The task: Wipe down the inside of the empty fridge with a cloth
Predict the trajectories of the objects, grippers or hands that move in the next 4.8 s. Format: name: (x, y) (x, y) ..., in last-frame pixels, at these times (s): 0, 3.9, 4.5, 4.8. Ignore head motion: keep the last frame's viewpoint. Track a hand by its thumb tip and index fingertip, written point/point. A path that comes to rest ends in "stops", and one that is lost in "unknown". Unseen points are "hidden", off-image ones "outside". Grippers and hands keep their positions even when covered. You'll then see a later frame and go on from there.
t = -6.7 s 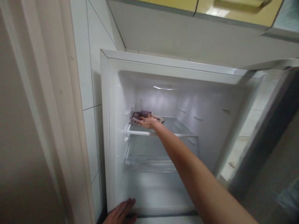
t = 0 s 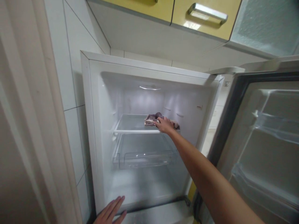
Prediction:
purple-brown patterned cloth: (160, 122) outside (149, 213) (142, 213)
clear plastic fridge drawer: (145, 154) outside outside outside
right hand: (152, 122)/(156, 121) outside outside/(158, 191) outside/(140, 190)

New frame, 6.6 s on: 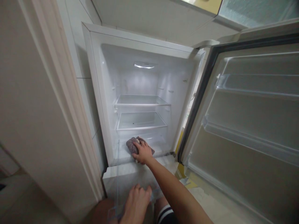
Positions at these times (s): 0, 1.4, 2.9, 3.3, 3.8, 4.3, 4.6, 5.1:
purple-brown patterned cloth: (138, 148) (151, 151) hidden (148, 157) (153, 149) (128, 157) (142, 170) (148, 161)
clear plastic fridge drawer: (142, 176) (141, 153) (141, 148) (141, 150) (142, 167) (142, 170) (142, 168) (142, 166)
left hand: (145, 200)/(149, 188) (144, 176)/(143, 171) (144, 170)/(142, 163) (143, 175)/(141, 168) (145, 194)/(143, 184) (145, 200)/(143, 188) (143, 199)/(141, 186) (141, 198)/(140, 187)
right hand: (133, 155)/(134, 142) (150, 156)/(149, 146) unknown

